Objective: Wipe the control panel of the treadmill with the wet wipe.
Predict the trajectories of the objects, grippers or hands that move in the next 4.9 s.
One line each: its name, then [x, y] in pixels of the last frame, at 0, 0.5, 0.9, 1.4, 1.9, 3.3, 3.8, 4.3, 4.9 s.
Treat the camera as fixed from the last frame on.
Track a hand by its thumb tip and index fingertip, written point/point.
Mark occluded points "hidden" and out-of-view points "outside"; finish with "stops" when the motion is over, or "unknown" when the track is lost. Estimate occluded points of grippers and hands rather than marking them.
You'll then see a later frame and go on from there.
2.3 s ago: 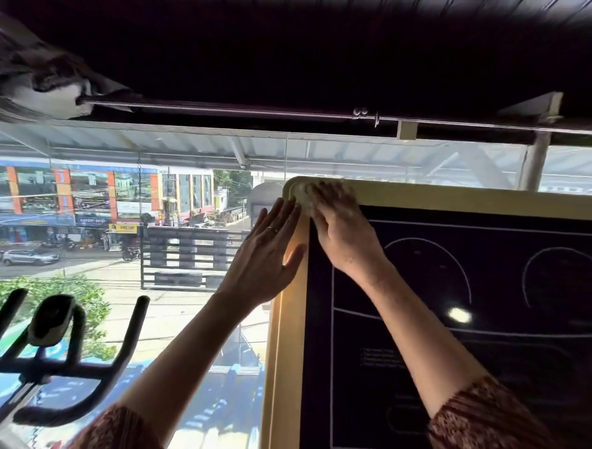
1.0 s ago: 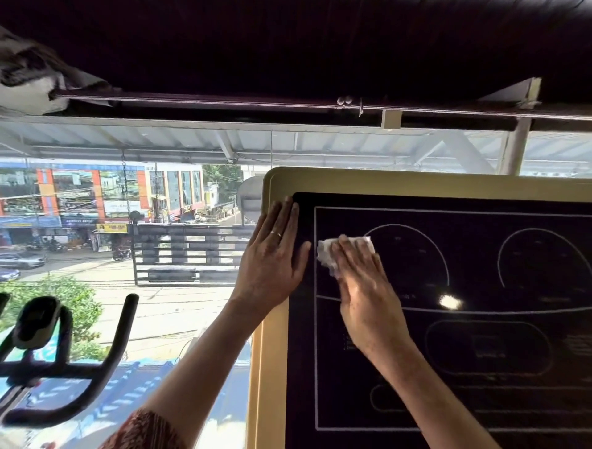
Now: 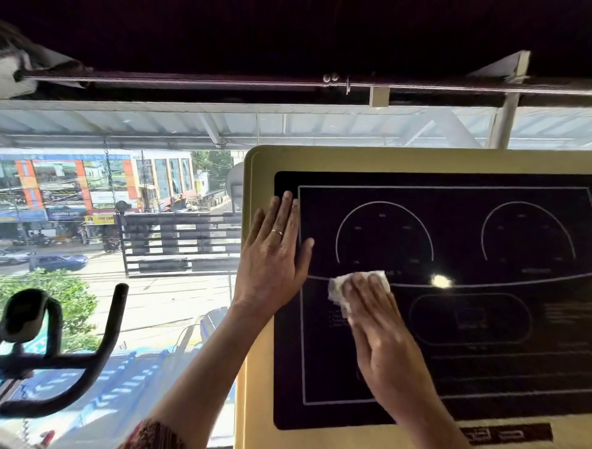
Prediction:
white wet wipe: [357, 289] [342, 270] [305, 218] [290, 218] [254, 234] [391, 237] [390, 225] [437, 279] [367, 284]
left hand: [306, 235]/[289, 199] [303, 238]/[289, 203] [276, 270]/[266, 235] [261, 293]/[252, 260] [257, 309]/[229, 274] [316, 324]/[299, 280] [320, 329]/[302, 285] stops
right hand: [354, 306]/[352, 271] [337, 303]/[333, 267] [299, 243]/[299, 215] [283, 251]/[282, 223] [251, 263]/[245, 230] [380, 261]/[384, 231] [384, 249]/[385, 222] [419, 298]/[428, 271] [351, 308]/[359, 276]

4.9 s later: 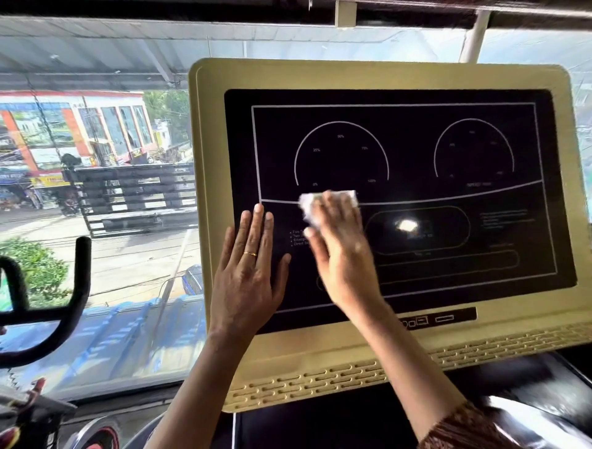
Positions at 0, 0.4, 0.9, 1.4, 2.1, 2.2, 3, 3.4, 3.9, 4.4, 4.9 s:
white wet wipe: [327, 205] [349, 170] [324, 179] [257, 197] [243, 250] [307, 219] [399, 269] [359, 242] [384, 303] [416, 296] [416, 338]
left hand: [281, 249]/[261, 212] [281, 249]/[263, 212] [276, 256]/[260, 221] [245, 291]/[226, 254] [225, 317]/[213, 282] [225, 317]/[214, 282] [290, 309]/[274, 269] [290, 309]/[273, 270] [289, 313]/[277, 277] [288, 332]/[279, 295] [285, 350]/[278, 311]
right hand: [311, 228]/[319, 199] [333, 190]/[342, 165] [309, 211]/[310, 183] [254, 224]/[251, 193] [260, 266]/[252, 236] [298, 243]/[299, 212] [389, 294]/[395, 262] [352, 265]/[358, 232] [384, 329]/[391, 289] [402, 325]/[421, 289] [372, 358]/[406, 325]

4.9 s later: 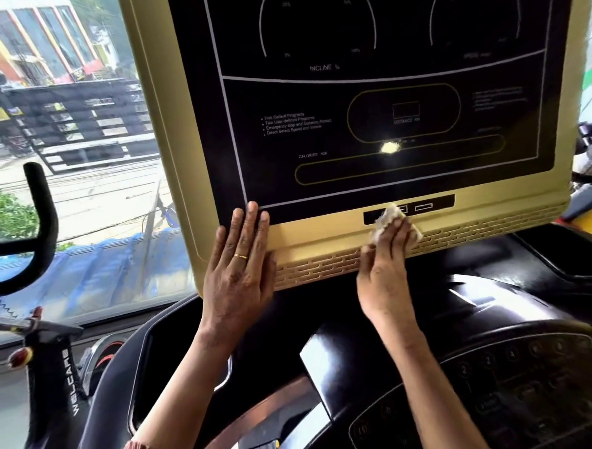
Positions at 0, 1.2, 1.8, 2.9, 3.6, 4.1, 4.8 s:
white wet wipe: [395, 226] [324, 263] [322, 265] [288, 220] [305, 178] [276, 158] [269, 44]
left hand: [267, 245]/[256, 209] [222, 283]/[207, 245] [211, 291]/[192, 262] [233, 264]/[216, 228] [247, 250]/[229, 211] [241, 236]/[222, 195] [232, 171]/[204, 121]
right hand: [352, 248]/[386, 216] [342, 282]/[319, 264] [337, 272]/[315, 262] [288, 238]/[279, 216] [309, 214]/[307, 177] [277, 192]/[273, 151] [257, 79]/[257, 38]

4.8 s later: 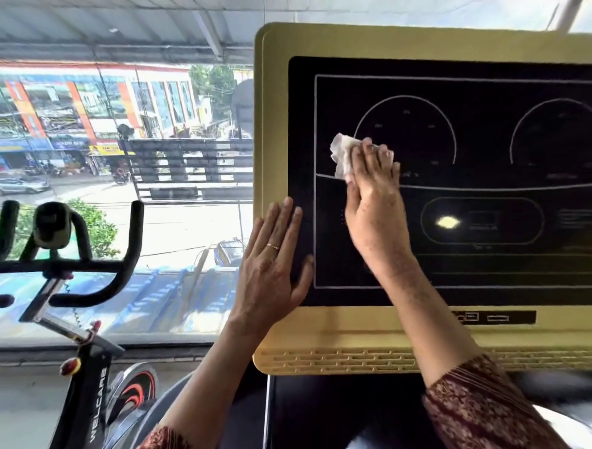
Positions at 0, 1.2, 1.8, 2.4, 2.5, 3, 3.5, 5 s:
white wet wipe: [359, 155] [272, 213] [281, 265] [325, 245] [283, 293] [490, 303] [438, 271] [415, 356]
left hand: [308, 252]/[294, 207] [274, 289]/[266, 263] [251, 301]/[251, 281] [248, 313]/[252, 288] [251, 312]/[252, 289] [342, 313]/[340, 274] [360, 300]/[358, 260] [359, 312]/[361, 276]
right hand: [344, 179]/[349, 149] [272, 227]/[258, 196] [290, 277]/[271, 247] [314, 280]/[304, 247] [288, 323]/[267, 293] [466, 326]/[475, 290] [412, 302]/[428, 260] [377, 351]/[434, 344]

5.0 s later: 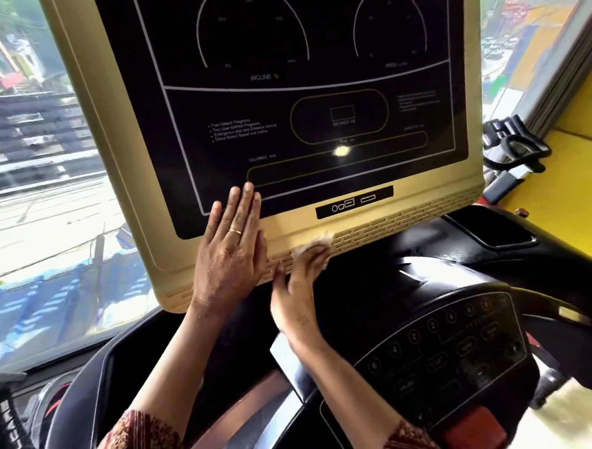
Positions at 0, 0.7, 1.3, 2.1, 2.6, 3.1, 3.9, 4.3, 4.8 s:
white wet wipe: [313, 249] [347, 188] [360, 214] [429, 206] [467, 190] [454, 155] [468, 173] [479, 172] [465, 195]
left hand: [255, 225]/[248, 191] [269, 226]/[265, 194] [333, 215]/[331, 183] [372, 203]/[371, 169] [401, 182]/[399, 153] [400, 181]/[400, 152] [432, 172]/[431, 142] stops
right hand: [281, 256]/[326, 234] [327, 205]/[349, 178] [370, 235]/[351, 213] [437, 215]/[421, 205] [465, 201]/[456, 186] [448, 170]/[444, 150] [461, 190]/[461, 171] [472, 188]/[481, 165] [462, 209]/[462, 188]

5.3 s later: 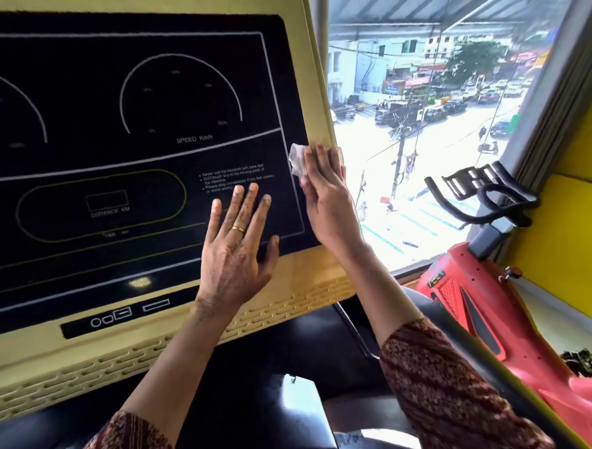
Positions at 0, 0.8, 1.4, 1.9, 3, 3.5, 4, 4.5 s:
white wet wipe: [313, 160] [305, 235] [286, 249] [264, 245] [311, 243] [279, 255] [175, 289] [115, 263]
left hand: [269, 231]/[257, 194] [267, 228]/[251, 189] [210, 252]/[191, 212] [202, 257]/[181, 217] [203, 257]/[182, 219] [95, 285]/[76, 242] [60, 288]/[39, 244] [59, 288]/[40, 245]
right hand: [306, 179]/[313, 152] [301, 258]/[297, 228] [288, 268]/[280, 239] [275, 253]/[267, 224] [301, 261]/[308, 231] [252, 272]/[266, 239] [156, 319]/[160, 272] [96, 289]/[99, 244]

